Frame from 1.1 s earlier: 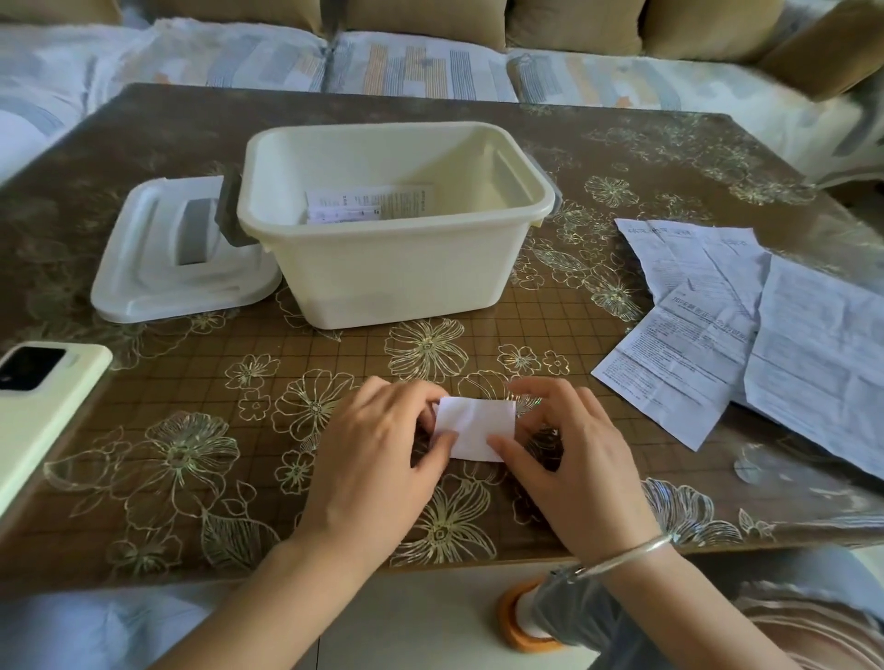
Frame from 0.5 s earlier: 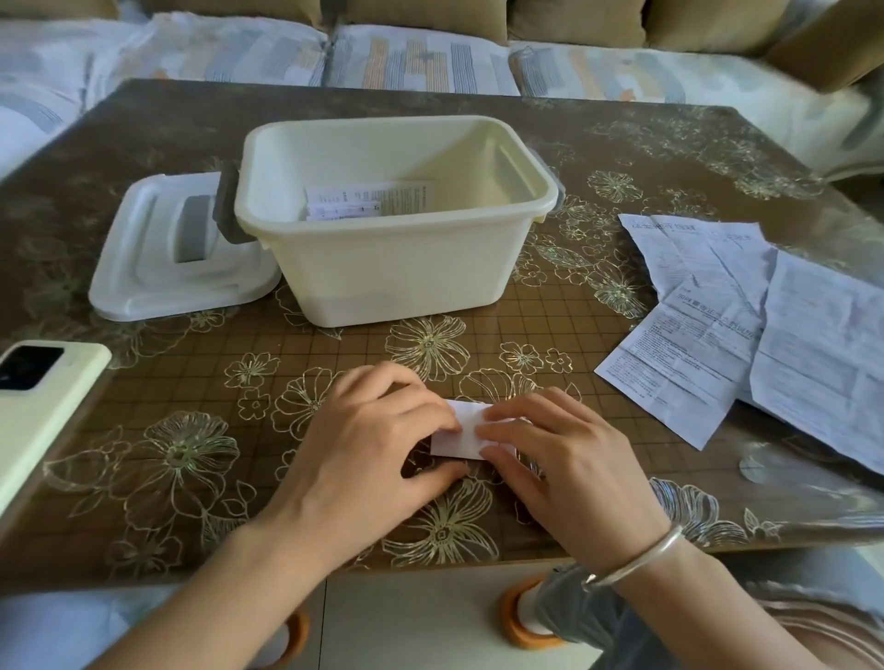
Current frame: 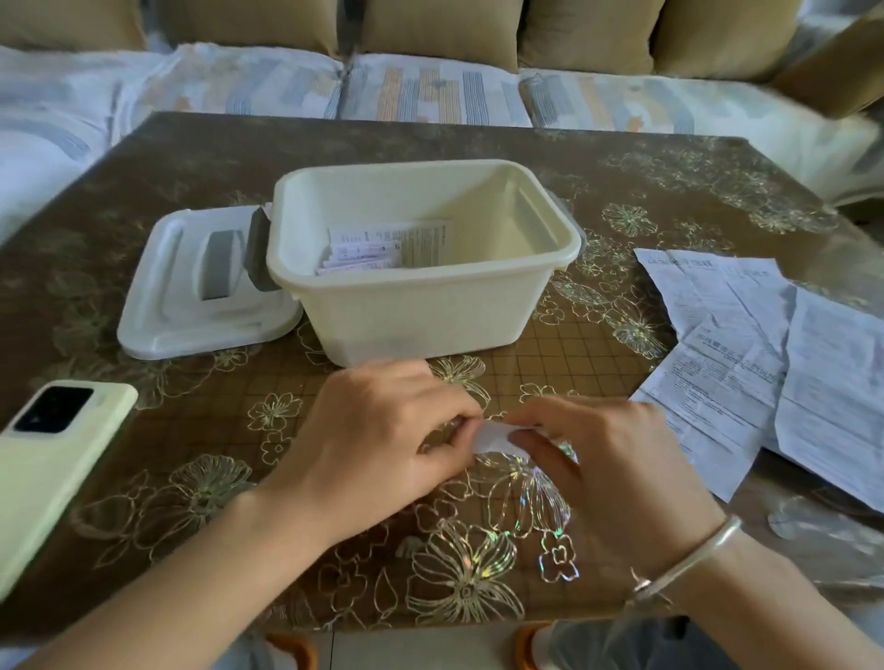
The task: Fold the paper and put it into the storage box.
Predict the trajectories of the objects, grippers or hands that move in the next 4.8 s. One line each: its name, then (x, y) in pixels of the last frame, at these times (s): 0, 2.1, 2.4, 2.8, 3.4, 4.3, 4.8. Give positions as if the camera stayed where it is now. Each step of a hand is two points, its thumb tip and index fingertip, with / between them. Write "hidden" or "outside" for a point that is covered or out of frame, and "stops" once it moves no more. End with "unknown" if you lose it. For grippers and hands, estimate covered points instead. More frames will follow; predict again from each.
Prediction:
small folded white paper: (497, 438) (333, 296) (346, 323) (344, 283) hidden hidden hidden
narrow printed leaflet with blank back: (711, 403) (711, 403) (711, 403) (711, 403) (706, 397) (563, 454) (539, 467)
left hand: (477, 421)/(476, 425) (342, 188)/(354, 196) (341, 190)/(353, 199) (342, 179)/(358, 187) (573, 373)/(594, 377) (547, 501)/(531, 487) (506, 460)/(481, 488)
right hand: (512, 438)/(504, 437) (314, 297)/(352, 298) (353, 335)/(377, 321) (367, 230)/(388, 235) (644, 452)/(651, 415) (603, 502)/(592, 481) (576, 473)/(592, 417)

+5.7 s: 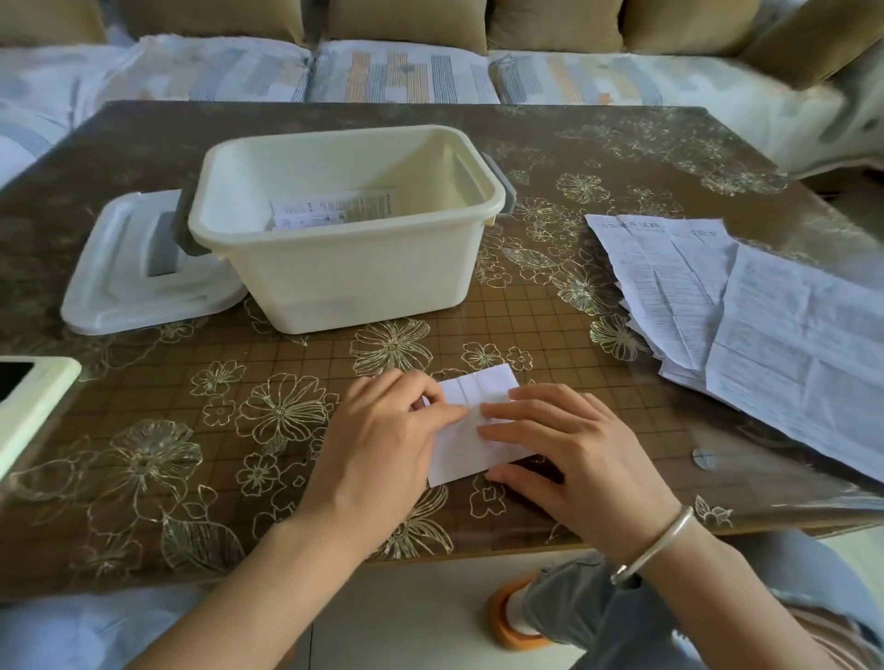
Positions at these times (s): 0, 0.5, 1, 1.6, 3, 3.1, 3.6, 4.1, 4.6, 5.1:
narrow printed leaflet with blank back: (472, 424) (472, 422) (477, 394) (468, 396) (436, 420) (436, 422) (437, 424) (393, 337) (280, 165) (264, 195)
left hand: (423, 421)/(460, 408) (477, 474)/(451, 436) (438, 390)/(445, 383) (432, 410)/(451, 403) (400, 457)/(414, 438) (405, 457)/(424, 443) (383, 453)/(426, 453) (392, 356)/(391, 347) (221, 118)/(246, 116) (254, 163)/(279, 154)
right hand: (487, 461)/(481, 433) (473, 441)/(484, 419) (484, 382)/(490, 337) (481, 388)/(479, 388) (456, 417)/(458, 376) (456, 418)/(457, 381) (445, 446)/(446, 426) (426, 332)/(420, 327) (312, 206)/(308, 186) (290, 242)/(289, 224)

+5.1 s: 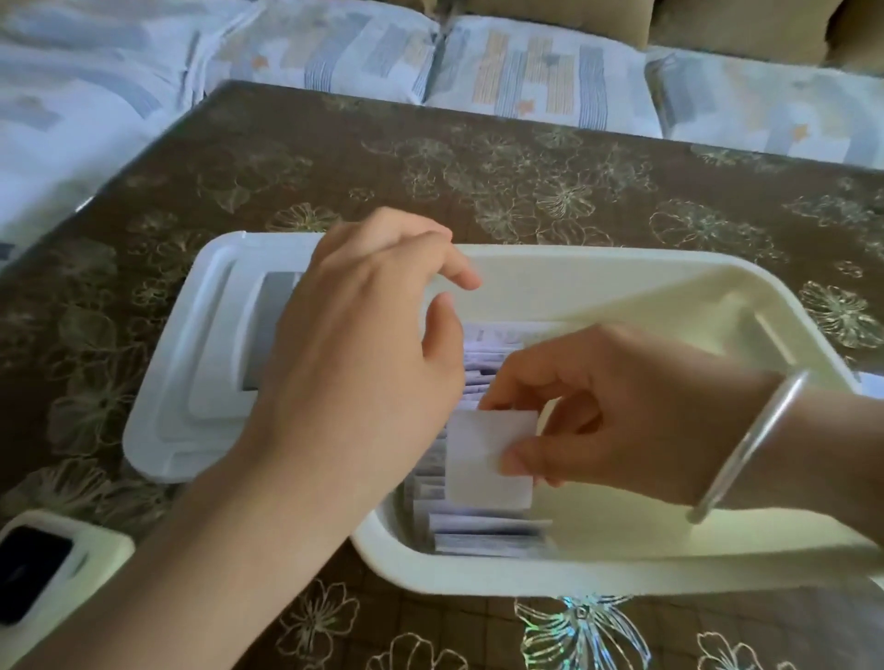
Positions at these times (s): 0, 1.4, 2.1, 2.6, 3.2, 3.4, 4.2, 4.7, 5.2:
narrow printed leaflet with blank back: (490, 459) (467, 495) (461, 513) (489, 517) (489, 517) (489, 517) hidden hidden hidden
wide creased leaflet with QR code: outside outside outside outside outside outside (824, 483) (736, 581) (674, 577)
left hand: (432, 293)/(474, 283) (442, 286)/(468, 291) (449, 288)/(474, 297) (442, 289)/(468, 290) (605, 279)/(627, 285) outside outside outside outside
right hand: (480, 466)/(487, 442) (460, 479)/(508, 471) (442, 511)/(465, 482) (530, 480)/(581, 536) (711, 417)/(697, 421) outside outside outside outside

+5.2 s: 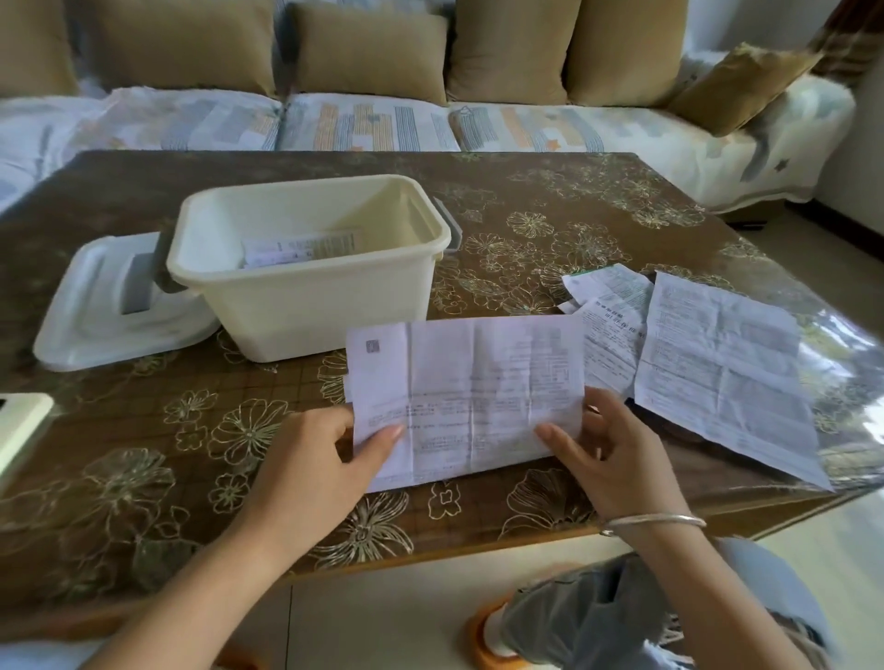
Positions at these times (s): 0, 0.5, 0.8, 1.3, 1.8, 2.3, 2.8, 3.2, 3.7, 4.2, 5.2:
wide creased leaflet with QR code: (467, 398) (451, 422) (450, 423) (436, 427) (433, 423) (435, 430) (432, 426) (431, 431) (406, 468) (399, 469) (377, 425)
left hand: (400, 428)/(393, 427) (389, 453)/(343, 366) (371, 469)/(415, 409) (380, 478)/(420, 431) (435, 504)/(415, 450) (377, 433)/(383, 441) (376, 437)/(352, 382) (361, 453)/(401, 423) (374, 456)/(392, 435) (340, 498)/(385, 459) (373, 457)/(341, 366)
right hand: (540, 436)/(557, 403) (505, 430)/(533, 383) (507, 438)/(535, 389) (470, 471)/(464, 433) (464, 461)/(470, 444) (496, 412)/(499, 398) (477, 424)/(494, 367) (483, 429)/(451, 418) (482, 461)/(439, 462) (438, 483)/(417, 465) (405, 444)/(416, 395)

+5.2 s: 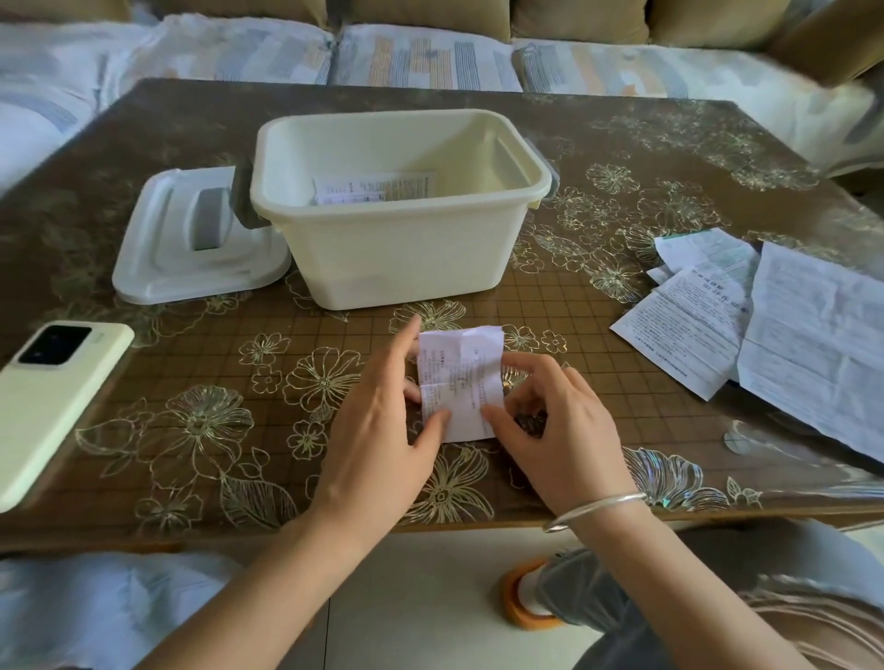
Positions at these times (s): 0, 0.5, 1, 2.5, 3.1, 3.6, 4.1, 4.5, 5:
wide creased leaflet with QR code: (460, 385) (457, 385) (450, 383) (408, 264) (370, 99) (372, 118) (345, 204) (325, 197) (328, 197)
left hand: (449, 417)/(422, 320) (444, 408)/(458, 393) (454, 435)/(446, 409) (403, 258)/(400, 288) (355, 238)/(339, 230) unknown
right hand: (484, 408)/(498, 357) (475, 422)/(464, 392) (488, 389)/(485, 398) (439, 288)/(438, 290) (404, 148)/(400, 158) (408, 181)/(402, 189) (346, 258)/(363, 249) (331, 264)/(367, 230) (356, 238)/(369, 238)

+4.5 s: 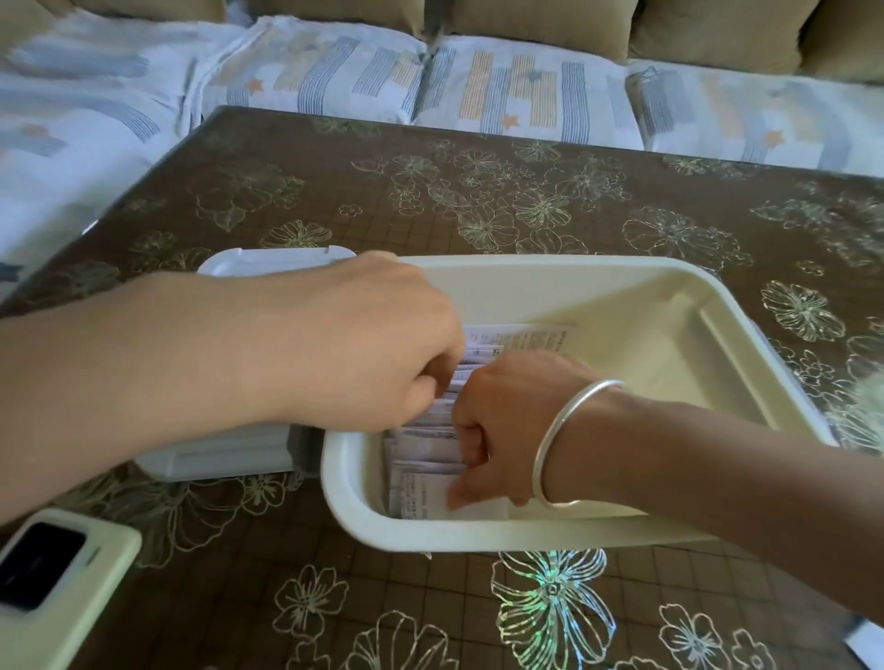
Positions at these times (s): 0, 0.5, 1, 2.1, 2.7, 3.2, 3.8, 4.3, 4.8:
left hand: (448, 368)/(446, 384) (431, 345)/(468, 399) (782, 523)/(818, 570) outside outside outside outside/(675, 643) outside outside
right hand: (422, 490)/(484, 446) (465, 457)/(484, 456) (832, 597)/(864, 627) outside outside outside outside outside outside

